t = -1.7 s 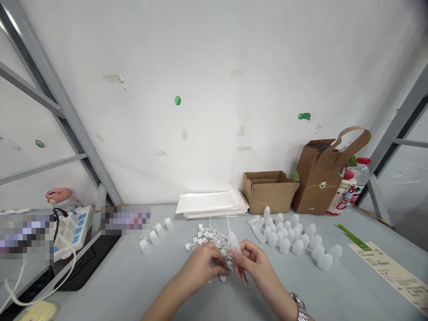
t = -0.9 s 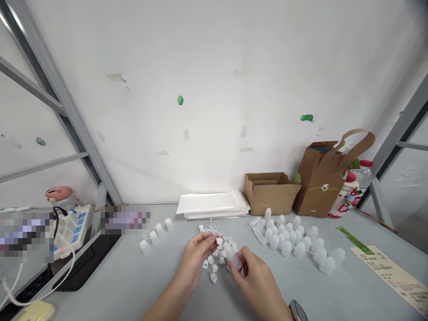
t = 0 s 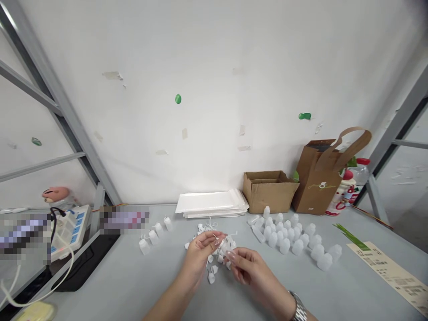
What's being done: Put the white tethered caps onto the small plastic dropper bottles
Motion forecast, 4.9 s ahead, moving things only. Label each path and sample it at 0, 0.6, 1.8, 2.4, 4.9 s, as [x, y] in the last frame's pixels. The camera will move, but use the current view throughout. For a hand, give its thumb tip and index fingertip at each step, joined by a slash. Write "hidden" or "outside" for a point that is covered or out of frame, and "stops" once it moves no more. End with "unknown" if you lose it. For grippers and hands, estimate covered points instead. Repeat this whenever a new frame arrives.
right hand: [228, 253]/[230, 267] [227, 253]/[229, 259] [228, 250]/[226, 259] [228, 249]/[230, 255] unknown

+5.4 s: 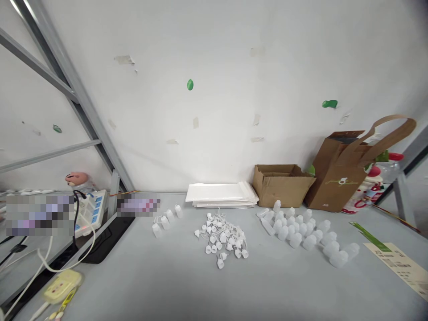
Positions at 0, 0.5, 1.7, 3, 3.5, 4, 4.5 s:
translucent dropper bottle with white tether: hidden [241, 218] [241, 225] [235, 238] [236, 238] [192, 236] [143, 237]
small white cap: hidden hidden [225, 225] [226, 229] [227, 230] [196, 235] [145, 235]

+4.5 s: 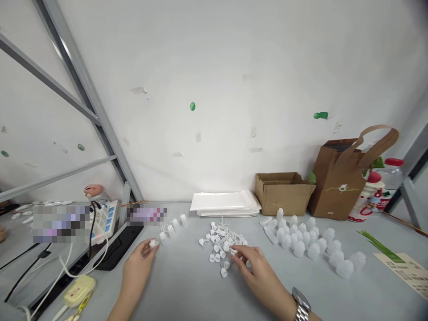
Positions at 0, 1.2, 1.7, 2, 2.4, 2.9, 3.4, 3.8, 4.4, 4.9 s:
translucent dropper bottle: hidden [263, 233] [255, 233] [244, 243] [239, 248] [239, 247] [240, 244] [244, 247] [244, 247] [241, 244]
thin white cap tether: hidden hidden [231, 227] [225, 221] [233, 227] [237, 225] [232, 227] [235, 227] stops
left hand: [158, 243]/[156, 242] [234, 250]/[240, 248] [230, 234]/[231, 235] [228, 226]/[230, 228] [234, 230]/[236, 234] [237, 233]/[244, 239] [239, 237]/[243, 235] [238, 238]/[244, 233] stops
right hand: [234, 256]/[229, 250] [276, 241]/[270, 242] [258, 238]/[257, 233] [244, 246]/[242, 246] [238, 252]/[236, 249] [234, 251]/[236, 251] [236, 248]/[238, 250] [242, 247]/[244, 252] [240, 250]/[243, 253] [239, 246]/[239, 252]

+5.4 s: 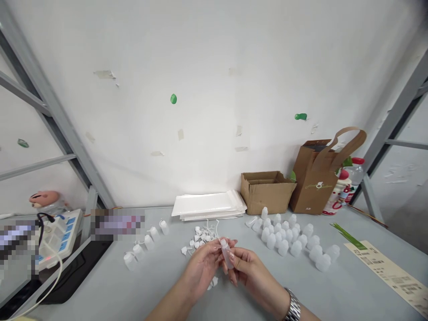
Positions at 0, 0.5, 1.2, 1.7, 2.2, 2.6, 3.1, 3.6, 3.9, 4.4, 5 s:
translucent dropper bottle: [227, 255] [226, 256] [226, 253] [226, 251] [225, 252] [225, 252] [226, 252] [226, 252] [228, 251] [226, 257] [239, 234]
thin white cap tether: [217, 230] [218, 232] [220, 230] [216, 234] [214, 230] [212, 234] [212, 234] [212, 233] [215, 227] [214, 234] [231, 217]
left hand: [220, 245]/[231, 244] [219, 245]/[230, 238] [225, 241]/[227, 246] [224, 242]/[225, 245] [225, 241]/[229, 243] [221, 240]/[228, 242] [226, 245]/[232, 242] [223, 243]/[226, 243] [220, 238]/[230, 240] [221, 238]/[228, 245] [212, 238]/[212, 237]
right hand: [227, 253]/[226, 268] [228, 255]/[226, 269] [223, 254]/[221, 255] [224, 254]/[222, 256] [226, 252]/[225, 266] [222, 257]/[221, 256] [225, 257]/[223, 256] [222, 260]/[222, 255] [232, 252]/[226, 268] [231, 254]/[228, 273] [242, 236]/[233, 243]

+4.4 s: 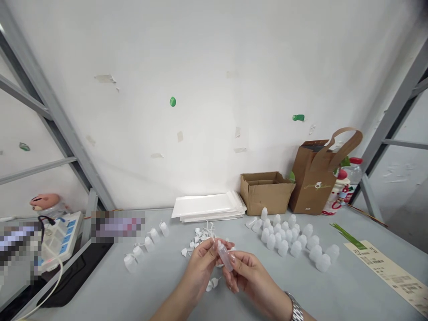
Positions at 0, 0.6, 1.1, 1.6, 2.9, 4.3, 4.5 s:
translucent dropper bottle: [225, 258] [238, 235] [232, 239] [234, 239] [231, 248] [224, 255] [224, 257]
thin white cap tether: [213, 235] [231, 218] [224, 222] [232, 221] [222, 226] [220, 240] [216, 239]
left hand: [220, 239]/[228, 246] [212, 239]/[211, 238] [219, 263]/[223, 262] [216, 244]/[218, 240] [217, 239]/[216, 238] [218, 239]/[218, 243] [219, 241]/[217, 245]
right hand: [230, 255]/[227, 273] [242, 236]/[233, 243] [238, 239]/[232, 254] [233, 244]/[231, 244] [228, 254]/[231, 253] [222, 256]/[223, 258] [226, 252]/[223, 267]

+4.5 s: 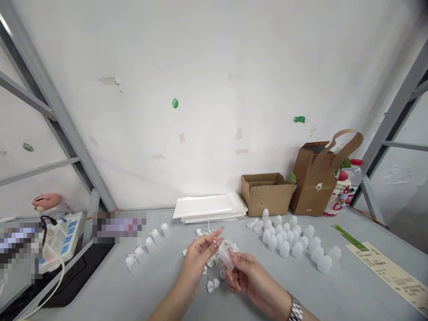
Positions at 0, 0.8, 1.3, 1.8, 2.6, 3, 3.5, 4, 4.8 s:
translucent dropper bottle: [226, 258] [227, 255] [231, 256] [232, 256] [231, 248] stops
thin white cap tether: [218, 240] [222, 242] [214, 246] [216, 248] [223, 257] [220, 252] [216, 246] [213, 240] [214, 240]
small white cap: [213, 241] [218, 244] stops
left hand: [222, 242]/[219, 246] [221, 241]/[221, 243] [226, 248]/[227, 244] [226, 251]/[222, 260] [225, 245]/[222, 261] [225, 246]/[224, 256] [225, 245]/[224, 260] [209, 231]/[212, 231] [215, 235]/[219, 238]
right hand: [229, 252]/[225, 268] [227, 254]/[229, 263] [234, 244]/[231, 269] [234, 244]/[233, 268] [237, 244]/[234, 257] [236, 243]/[233, 260] [237, 243]/[235, 258] [236, 245]/[234, 258] [236, 247]/[232, 257]

